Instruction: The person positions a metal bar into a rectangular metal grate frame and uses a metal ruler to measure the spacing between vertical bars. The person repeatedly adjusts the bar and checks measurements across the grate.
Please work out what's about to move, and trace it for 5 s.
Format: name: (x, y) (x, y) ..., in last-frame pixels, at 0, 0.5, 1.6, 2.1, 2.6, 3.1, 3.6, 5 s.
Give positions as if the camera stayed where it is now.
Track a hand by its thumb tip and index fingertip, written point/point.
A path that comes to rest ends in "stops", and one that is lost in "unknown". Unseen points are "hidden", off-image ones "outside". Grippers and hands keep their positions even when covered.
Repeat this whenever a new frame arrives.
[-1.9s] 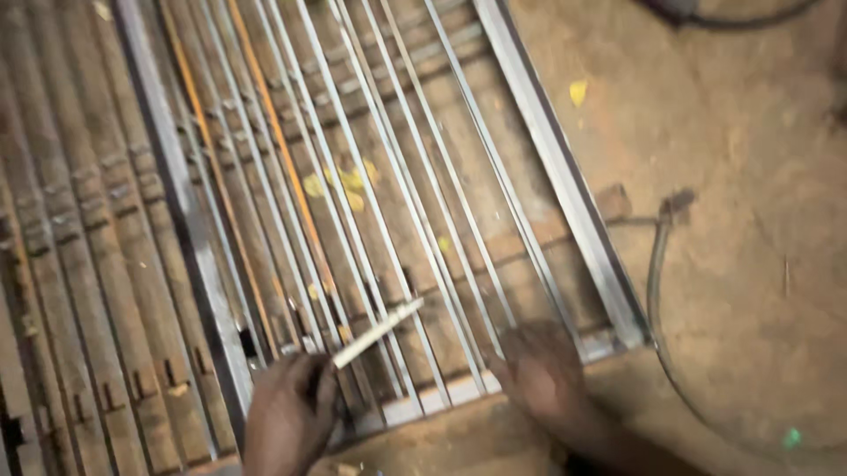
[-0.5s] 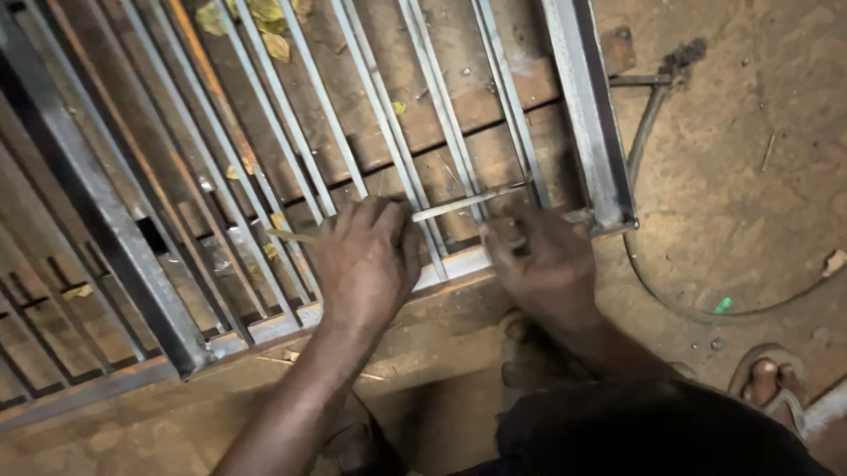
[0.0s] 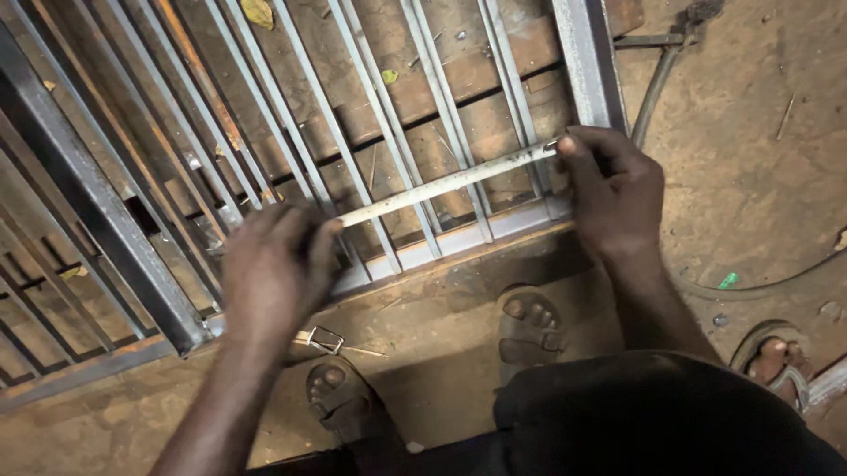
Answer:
tape measure: (384, 208) (365, 208) (368, 205) (369, 205) (370, 203) (294, 223) (324, 223) (326, 226)
grey square metal bar: (451, 116) (450, 128) (444, 105) (441, 90) (444, 84) (457, 114) (466, 138) (466, 138)
grey square metal bar: (392, 126) (392, 126) (392, 126) (392, 126) (392, 126) (392, 126) (392, 126) (409, 156)
left hand: (334, 227)/(318, 219) (312, 231)/(299, 223) (317, 226)/(308, 217) (320, 224)/(311, 219) (322, 224)/(312, 218) (243, 248)/(230, 242) (274, 243)/(264, 232) (276, 246)/(266, 235)
right hand: (562, 145)/(561, 136) (476, 227)/(491, 217) (487, 222)/(503, 217) (483, 223)/(500, 214) (487, 222)/(502, 216) (490, 218)/(506, 219) (494, 221)/(511, 217) (444, 248)/(461, 234)

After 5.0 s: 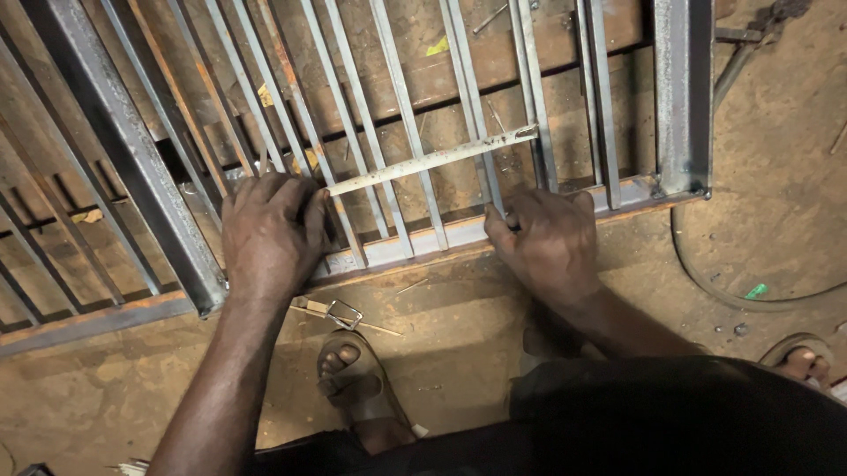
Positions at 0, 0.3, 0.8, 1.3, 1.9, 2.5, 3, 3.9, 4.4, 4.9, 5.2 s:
tape measure: (371, 180) (367, 182) (307, 177) (322, 196) (324, 201) (328, 199) (327, 201) (324, 144) (598, 62) (568, 104) (557, 109)
grey square metal bar: (476, 108) (474, 107) (470, 106) (441, 113) stops
grey square metal bar: (410, 124) (410, 124) (410, 124) (410, 126) (412, 125) (408, 124) (402, 123) (331, 144) stops
grey square metal bar: (371, 128) (371, 128) (371, 128) (371, 128) (371, 128) (371, 128) (371, 128) (371, 128) (371, 128) (370, 109) (363, 116)
left hand: (319, 195)/(309, 183) (319, 194)/(313, 185) (251, 196)/(239, 189) (275, 211)/(269, 200) (279, 216)/(270, 202) (282, 217)/(272, 204) (282, 219)/(273, 207) (293, 180)/(285, 177) (432, 163)/(415, 192) (410, 206)/(401, 220) (403, 200)/(395, 226)
right hand: (491, 215)/(511, 202) (492, 215)/(510, 199) (483, 213)/(503, 200) (430, 227)/(452, 222) (434, 222)/(460, 227) (440, 223)/(464, 235) (440, 225)/(466, 236) (438, 234)/(442, 179) (633, 80)/(633, 48) (625, 107)/(613, 83) (603, 108)/(597, 85)

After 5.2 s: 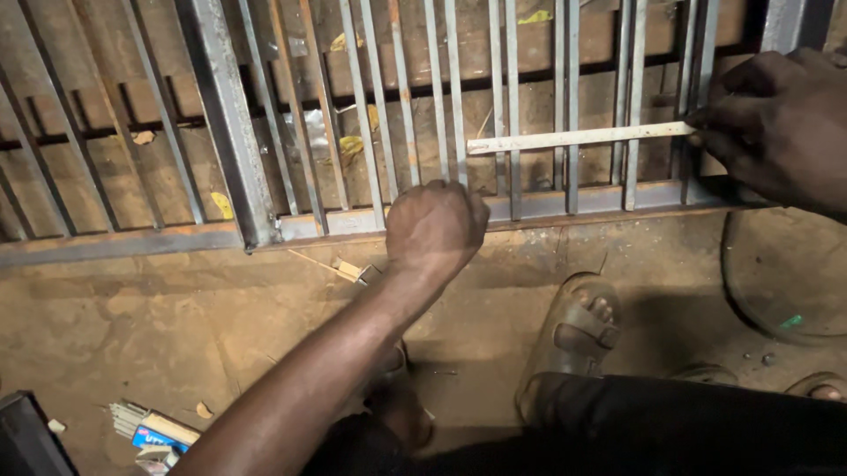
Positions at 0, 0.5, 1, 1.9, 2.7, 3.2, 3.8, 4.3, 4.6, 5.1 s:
tape measure: (648, 131) (644, 140) (646, 129) (618, 139) (613, 145) (612, 143) (614, 145) (622, 137) (601, 144) (576, 132)
grey square metal bar: (457, 99) (457, 101) (452, 99) (465, 132) stops
rust-patched square metal bar: (405, 99) (405, 99) (405, 99) (427, 106) (428, 121) (424, 121) (420, 117) (411, 139) stops
grey square metal bar: (363, 116) (363, 116) (363, 116) (363, 116) (363, 116) (363, 116) (363, 116) (368, 125) (373, 107) (375, 19)
left hand: (473, 194)/(456, 219) (473, 197)/(459, 217) (475, 196)/(455, 222) (460, 194)/(438, 207) (455, 193)/(440, 221) (457, 196)/(436, 222) (456, 199)/(438, 218) (428, 192)/(398, 213) (433, 186)/(406, 204) (430, 195)/(404, 199)
right hand: (701, 139)/(699, 114) (698, 149)/(695, 121) (697, 144)/(699, 116) (668, 157)/(669, 122) (663, 159)/(665, 126) (663, 164)/(663, 129) (668, 172)/(664, 135) (672, 163)/(667, 133) (653, 161)/(655, 123) (604, 164)/(604, 138)

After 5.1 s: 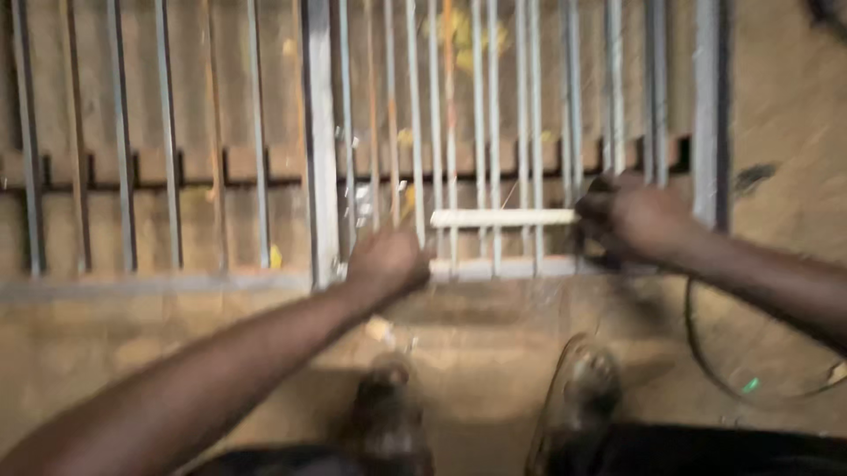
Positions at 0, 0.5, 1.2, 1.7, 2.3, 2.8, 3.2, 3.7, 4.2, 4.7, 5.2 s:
tape measure: (549, 216) (541, 239) (539, 227) (540, 232) (544, 233) (542, 230) (525, 226) (527, 232) (519, 232) (516, 228) (510, 232)
grey square metal bar: (416, 122) (421, 43) (407, 181) (402, 194) (400, 198) stops
rusty square metal bar: (373, 119) (373, 119) (373, 119) (373, 119) (373, 119) (373, 119) (402, 190) (399, 191) (400, 182) (395, 179) (389, 182)
left hand: (427, 257)/(404, 259) (435, 276)/(416, 275) (416, 275)/(408, 282) (418, 276)/(408, 296) (420, 280)/(412, 295) (367, 255)/(353, 275) (404, 270)/(392, 263) (400, 279)/(383, 268) (402, 279)/(386, 270) (402, 279)/(387, 272) (399, 282)/(385, 286)
right hand: (571, 241)/(571, 222) (578, 254)/(577, 236) (574, 243)/(577, 215) (577, 246)/(576, 217) (580, 250)/(579, 220) (583, 244)/(584, 222) (567, 240)/(557, 213) (579, 243)/(560, 223) (561, 234)/(553, 216) (561, 215)/(548, 205) (547, 241)/(545, 213)

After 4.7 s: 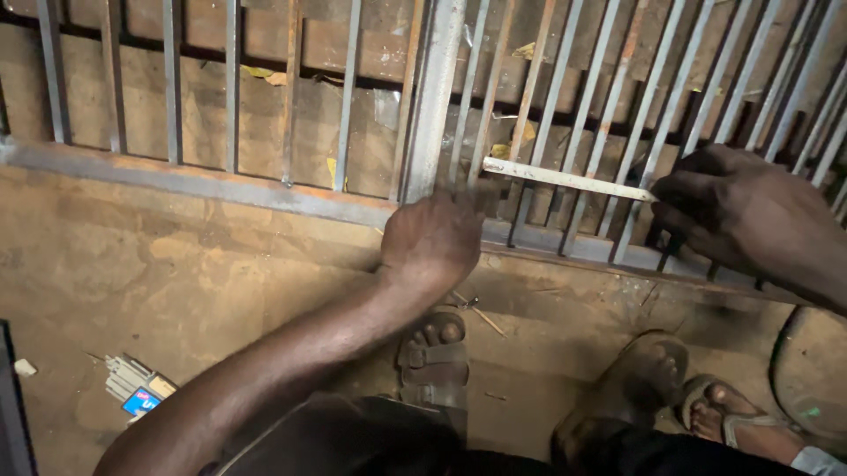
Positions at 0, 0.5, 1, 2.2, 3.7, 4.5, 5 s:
tape measure: (622, 190) (608, 193) (575, 171) (576, 167) (639, 178) (658, 174) (809, 225)
rusty square metal bar: (490, 98) (481, 102) (476, 100) (476, 107) (483, 95) (484, 83) outside
left hand: (479, 219)/(460, 207) (471, 222)/(452, 223) (467, 220)/(455, 222) (471, 218)/(452, 219) (449, 193)/(443, 193) (472, 194)/(450, 187) (575, 249)/(574, 187)
right hand: (695, 188)/(672, 172) (654, 215)/(657, 181) (626, 201)/(628, 164) (614, 199)/(625, 154) (682, 216)/(698, 175) (704, 210)/(716, 172) outside

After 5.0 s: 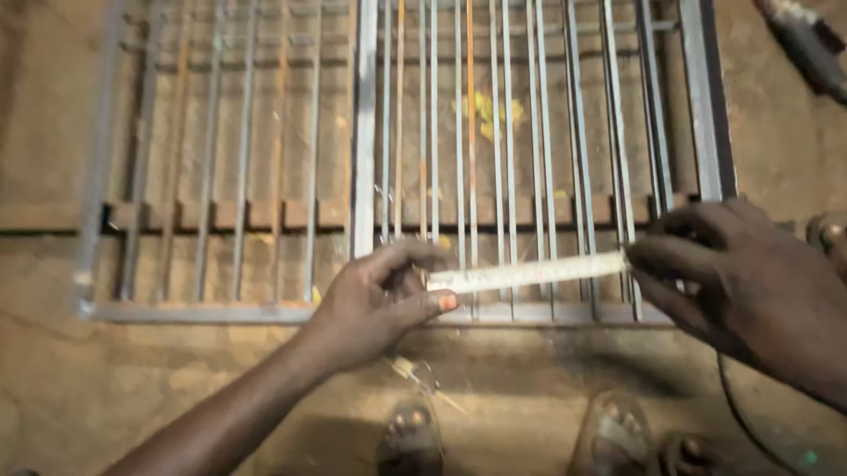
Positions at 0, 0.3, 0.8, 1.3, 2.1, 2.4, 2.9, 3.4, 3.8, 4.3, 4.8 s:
tape measure: (589, 266) (607, 332) (566, 334) (570, 320) (564, 315) (564, 316) (562, 318) (563, 318) (585, 292) (727, 269) (542, 250)
left hand: (446, 304)/(445, 269) (448, 376)/(449, 368) (457, 343)/(461, 332) (457, 325)/(459, 308) (444, 318)/(450, 295) (446, 317)/(450, 296) (443, 321)/(450, 295) (451, 317)/(450, 297) (426, 265)/(415, 237) (768, 321)/(732, 245) (504, 245)/(492, 240)
right hand: (641, 285)/(640, 255) (655, 341)/(621, 300) (607, 359)/(600, 322) (630, 345)/(615, 314) (612, 342)/(619, 319) (616, 345)/(618, 319) (608, 343)/(611, 321) (605, 346)/(603, 322) (624, 317)/(606, 281) (702, 274)/(692, 259) (710, 301)/(723, 292)

